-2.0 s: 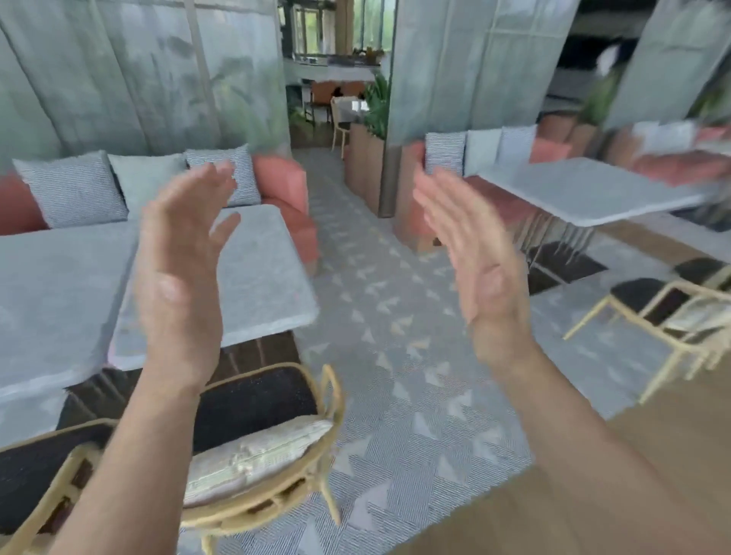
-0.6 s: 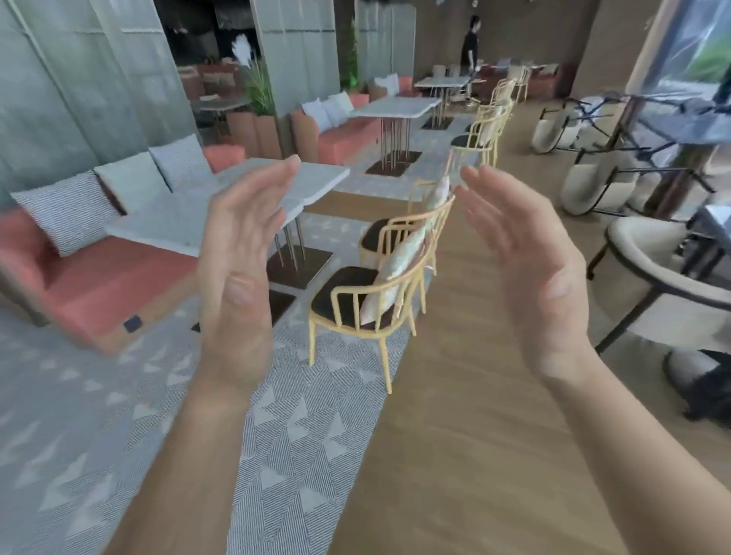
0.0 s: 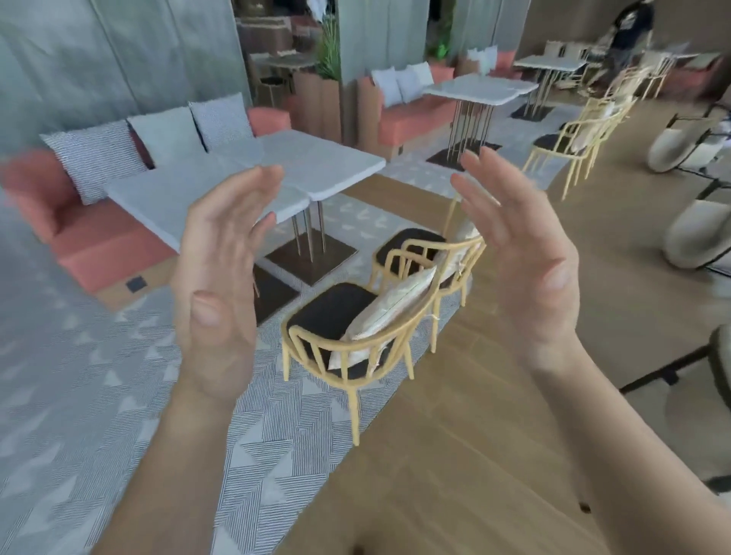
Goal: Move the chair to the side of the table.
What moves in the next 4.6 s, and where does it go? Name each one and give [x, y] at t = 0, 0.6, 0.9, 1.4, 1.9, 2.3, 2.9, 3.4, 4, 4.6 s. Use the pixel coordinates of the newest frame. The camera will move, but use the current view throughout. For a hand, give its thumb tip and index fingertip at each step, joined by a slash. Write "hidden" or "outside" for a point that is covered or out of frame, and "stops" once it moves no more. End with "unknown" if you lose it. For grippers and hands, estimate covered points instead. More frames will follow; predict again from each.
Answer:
wooden armchair with black seat and cushion: [354, 326] [354, 326] [354, 326] [357, 337] [328, 312] [306, 294] [299, 285] [302, 288] [307, 289] [306, 293]
left hand: [212, 263]/[272, 174] [413, 132]/[392, 116] [412, 216]/[391, 220] [404, 329]/[398, 327] [361, 301]/[358, 303] [330, 280]/[328, 284] [320, 275]/[317, 279] [324, 282]/[321, 287] [330, 289]/[328, 291] [316, 219]/[305, 227]
right hand: [523, 233]/[479, 157] [496, 120]/[459, 108] [433, 205]/[415, 202] [419, 313]/[419, 313] [381, 281]/[379, 288] [351, 264]/[348, 270] [337, 262]/[338, 263] [343, 264]/[343, 268] [349, 268]/[348, 273] [337, 211]/[328, 216]

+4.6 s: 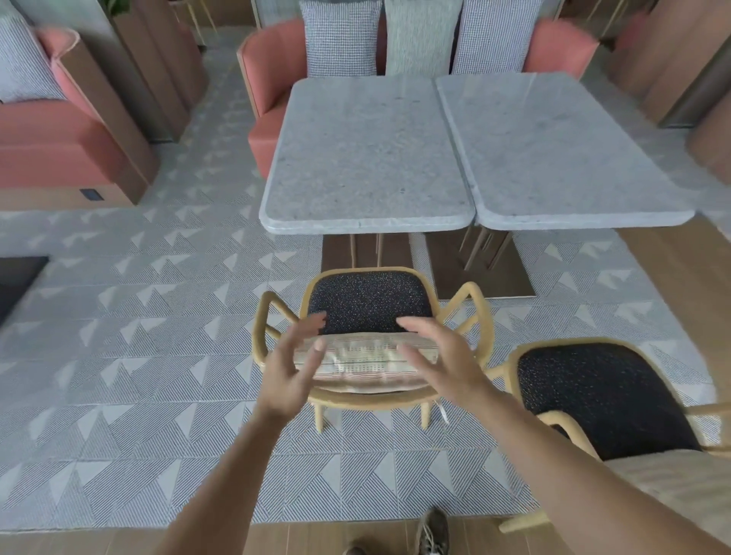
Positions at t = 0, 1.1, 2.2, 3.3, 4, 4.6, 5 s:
wooden armchair with black seat and cushion: [617, 429] [617, 429] [617, 429] [570, 352] [552, 314] [557, 322] [557, 330]

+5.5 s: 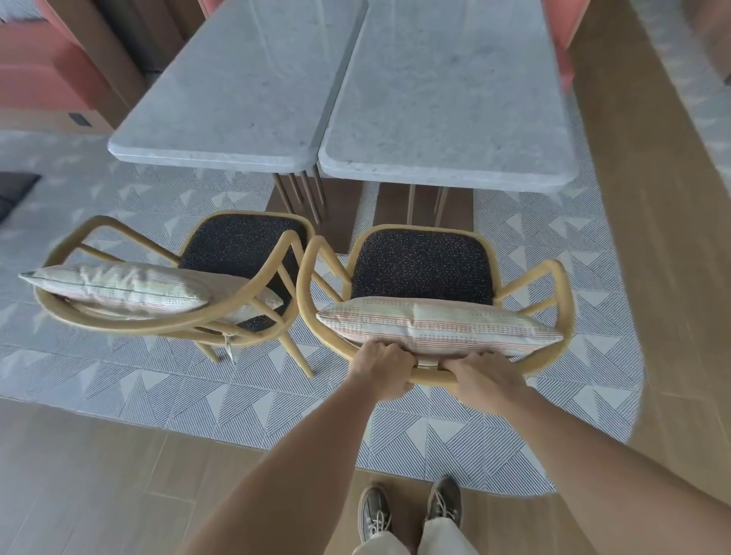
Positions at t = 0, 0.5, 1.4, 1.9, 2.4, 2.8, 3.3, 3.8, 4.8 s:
left hand: [410, 375]/[404, 367] [425, 357]/[414, 350] unknown
right hand: [451, 378]/[441, 368] [433, 366]/[439, 345] unknown

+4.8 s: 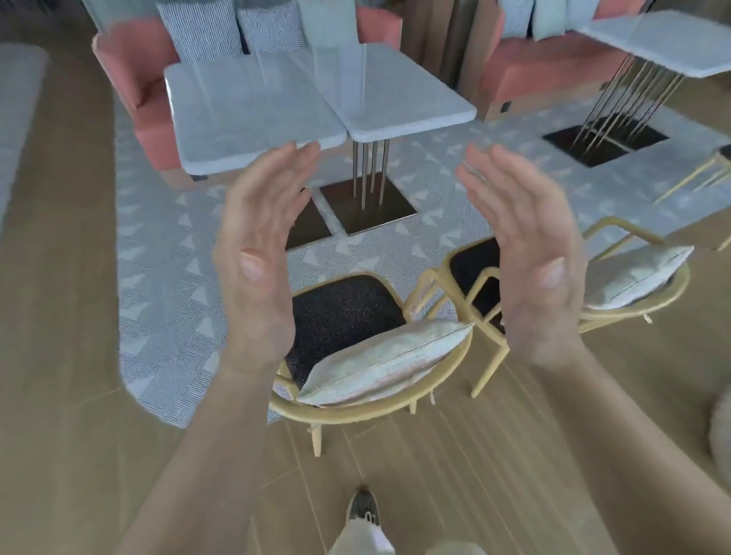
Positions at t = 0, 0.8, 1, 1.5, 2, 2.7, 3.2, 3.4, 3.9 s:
wooden armchair with black seat and cushion: [365, 349] [365, 349] [356, 345] [348, 321] [328, 279] [300, 240] [302, 224] stops
left hand: [250, 219]/[293, 139] [407, 355]/[387, 339] [394, 415]/[389, 398] [366, 368]/[360, 370] [334, 299]/[331, 299] [295, 250]/[293, 251] [298, 233]/[296, 234] [298, 233]/[297, 234] [304, 227]/[300, 228]
right hand: [521, 234]/[479, 158] [418, 343]/[406, 328] [413, 406]/[408, 380] [397, 354]/[387, 349] [366, 283]/[358, 283] [328, 237]/[317, 238] [324, 223]/[319, 222] stops

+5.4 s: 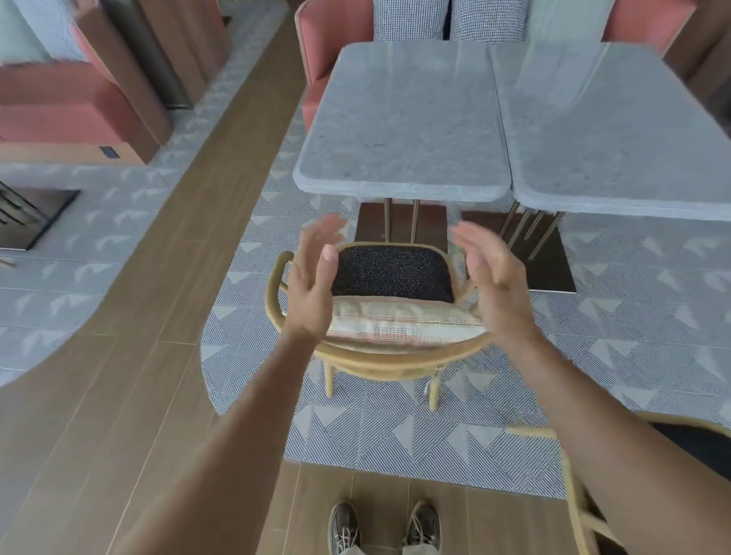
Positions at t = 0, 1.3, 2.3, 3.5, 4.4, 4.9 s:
wooden armchair with black seat and cushion: [651, 486] [651, 486] [651, 486] [620, 430] [593, 304] [608, 310]

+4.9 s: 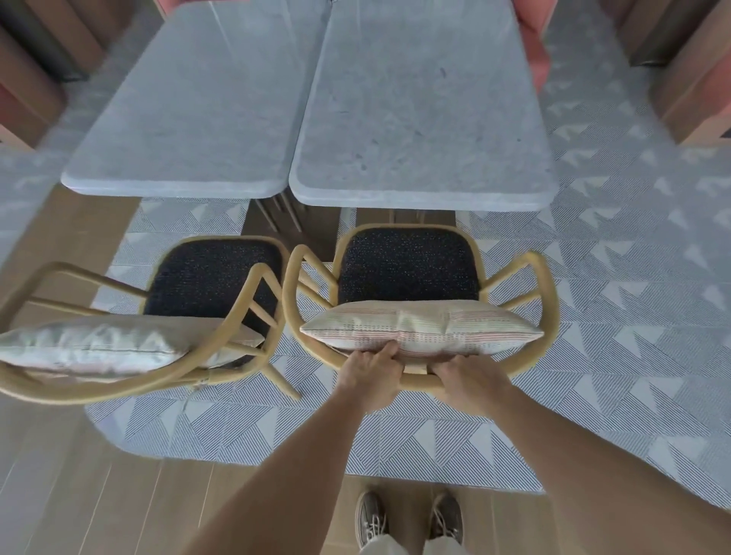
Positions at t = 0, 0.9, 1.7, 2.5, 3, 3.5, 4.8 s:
wooden armchair with black seat and cushion: [413, 304] [413, 337] [413, 337] hidden hidden hidden hidden
left hand: [393, 377]/[395, 369] [404, 420]/[392, 400] unknown
right hand: [439, 383]/[432, 375] [405, 443]/[418, 411] unknown

